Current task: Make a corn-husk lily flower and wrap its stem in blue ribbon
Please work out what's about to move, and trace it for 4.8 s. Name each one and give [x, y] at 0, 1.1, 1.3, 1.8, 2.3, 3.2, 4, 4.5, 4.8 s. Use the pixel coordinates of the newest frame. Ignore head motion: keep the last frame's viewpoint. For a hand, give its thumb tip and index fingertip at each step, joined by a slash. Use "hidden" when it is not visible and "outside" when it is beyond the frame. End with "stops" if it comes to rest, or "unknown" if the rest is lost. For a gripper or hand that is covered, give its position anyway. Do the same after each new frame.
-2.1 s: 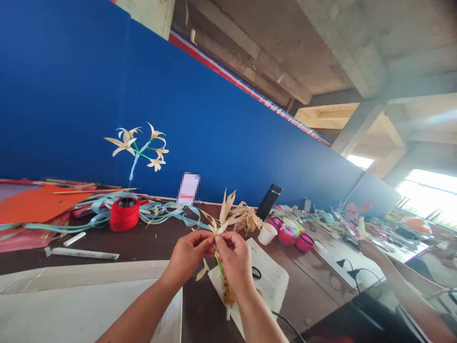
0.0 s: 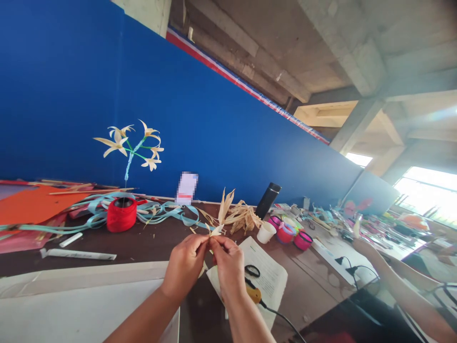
left hand: [207, 242]/[213, 242] [211, 237]/[212, 236] [209, 239]/[213, 235] [210, 241]/[215, 238] [209, 239]/[211, 237] [213, 239]/[210, 246] [217, 244]/[217, 245] [212, 240]/[211, 245] [212, 239]/[212, 244]

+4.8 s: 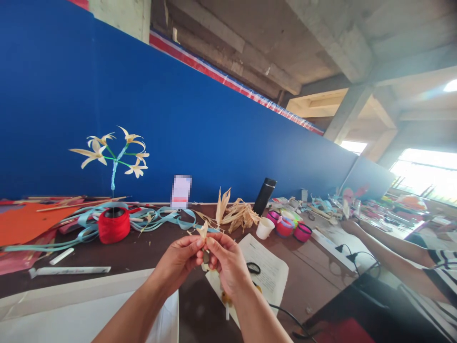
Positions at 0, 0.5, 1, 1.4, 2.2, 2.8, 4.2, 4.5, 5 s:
single pale corn-husk petal: [199, 274] [199, 274] [199, 274] [204, 266] [227, 225] [217, 236] [225, 245] [248, 248] [250, 256]
left hand: [205, 241]/[206, 247] [205, 240]/[207, 246] [199, 237]/[203, 240] [197, 236]/[199, 238] [197, 236]/[200, 240] [199, 236]/[200, 243] [201, 238]/[202, 242] [201, 239]/[202, 243] [203, 244]/[204, 249]
right hand: [210, 239]/[207, 239] [213, 240]/[208, 239] [215, 246]/[210, 247] [212, 264]/[210, 263] [225, 230]/[225, 230] [221, 236]/[221, 242] [228, 247]/[228, 249] [250, 253]/[247, 252] [247, 257]/[245, 262]

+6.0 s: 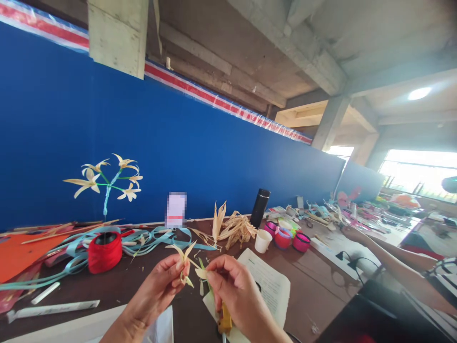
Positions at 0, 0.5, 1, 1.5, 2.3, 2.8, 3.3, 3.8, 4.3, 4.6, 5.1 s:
small corn-husk flower on a wooden stick: [184, 259] [201, 257] [204, 260] [204, 260] [204, 258] [207, 265] [202, 264] [205, 265] [198, 251] [174, 243] [176, 239]
single pale corn-husk petal: [201, 273] [213, 277] [214, 269] [212, 269] [216, 256] [212, 258] [209, 256] [212, 254] [215, 255] [217, 260] [219, 263]
left hand: [185, 263]/[187, 271] [197, 264]/[200, 264] [194, 271]/[204, 263] [193, 271]/[203, 263] [200, 267]/[203, 266] [207, 272]/[208, 275] [202, 267]/[203, 271] [203, 270]/[206, 272] [196, 260]/[197, 263] [176, 246]/[176, 246] [177, 248]/[178, 248]
right hand: [209, 272]/[208, 276] [217, 274]/[218, 280] [226, 277]/[225, 284] [227, 275]/[224, 278] [219, 254]/[215, 254] [214, 248]/[215, 253] [215, 250]/[214, 255] [210, 256]/[212, 262] [218, 252]/[213, 250] [222, 258]/[216, 255] [224, 260]/[222, 261]

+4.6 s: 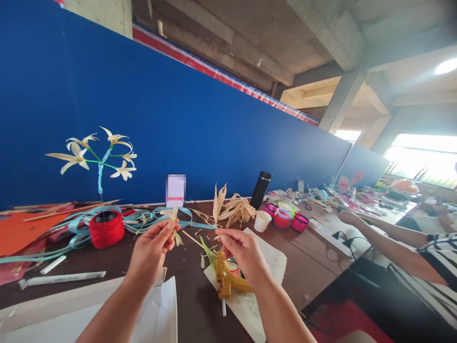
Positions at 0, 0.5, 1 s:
single pale corn-husk petal: [217, 237] [219, 240] [228, 222]
right hand: [222, 236]/[216, 233] [224, 237]/[222, 238] [233, 221]/[232, 221]

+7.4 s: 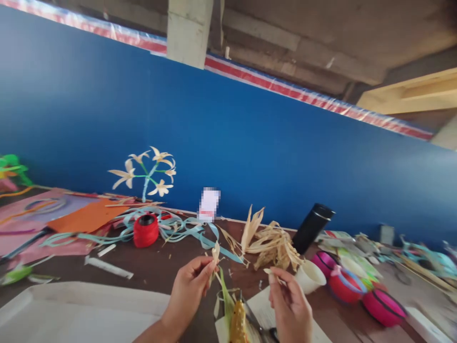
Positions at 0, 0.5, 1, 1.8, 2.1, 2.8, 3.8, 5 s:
small corn-husk flower on a wooden stick: [216, 254] [224, 266] [226, 272] [229, 276] [230, 276] [232, 279] [229, 276] [224, 269]
single pale corn-husk petal: [268, 272] [258, 275] [251, 281] [238, 285] [239, 285] [239, 286] [237, 282] [233, 273]
yellow hot glue gun: [239, 327] [239, 327] [239, 327] [239, 327] [239, 327] [239, 327] [239, 327] outside
left hand: [215, 261]/[217, 269] [225, 269]/[225, 277] [225, 273]/[226, 281] [230, 281]/[229, 287] [231, 283]/[230, 287] [232, 284]/[231, 288] [230, 281]/[228, 287] [224, 274]/[224, 280]
right hand: [272, 276]/[273, 272] [261, 284]/[260, 278] [254, 289]/[252, 284] [243, 291]/[241, 286] [241, 292]/[240, 284] [240, 291]/[240, 284] [244, 285]/[243, 276] outside

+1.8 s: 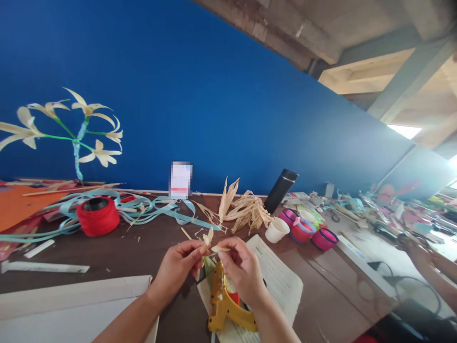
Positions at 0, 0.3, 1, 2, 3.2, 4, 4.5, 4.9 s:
small corn-husk flower on a wooden stick: [207, 243] [208, 243] [210, 245] [207, 243] [202, 238] [201, 238] [187, 230] [194, 238]
single pale corn-husk petal: [217, 249] [217, 249] [218, 249] [216, 246] [211, 239] [209, 238] [195, 227] [201, 238]
yellow hot glue gun: [223, 305] [223, 305] [223, 305] [223, 305] [223, 307] [238, 288] [230, 297] [221, 310]
green corn husk piece: [209, 270] [209, 270] [209, 270] [209, 270] [209, 270] [217, 278] [207, 283] [202, 305]
left hand: [208, 248]/[208, 253] [209, 249]/[209, 253] [210, 250]/[210, 253] [208, 247]/[207, 253] [201, 243]/[202, 248] [202, 241]/[203, 247] [189, 231]/[191, 236] [195, 241]/[196, 243]
right hand: [222, 253]/[220, 250] [220, 255]/[219, 248] [219, 253]/[218, 248] [222, 248]/[222, 241] [251, 330]/[234, 294] [243, 304]/[239, 287] [238, 310]/[232, 294] [226, 316]/[221, 303]

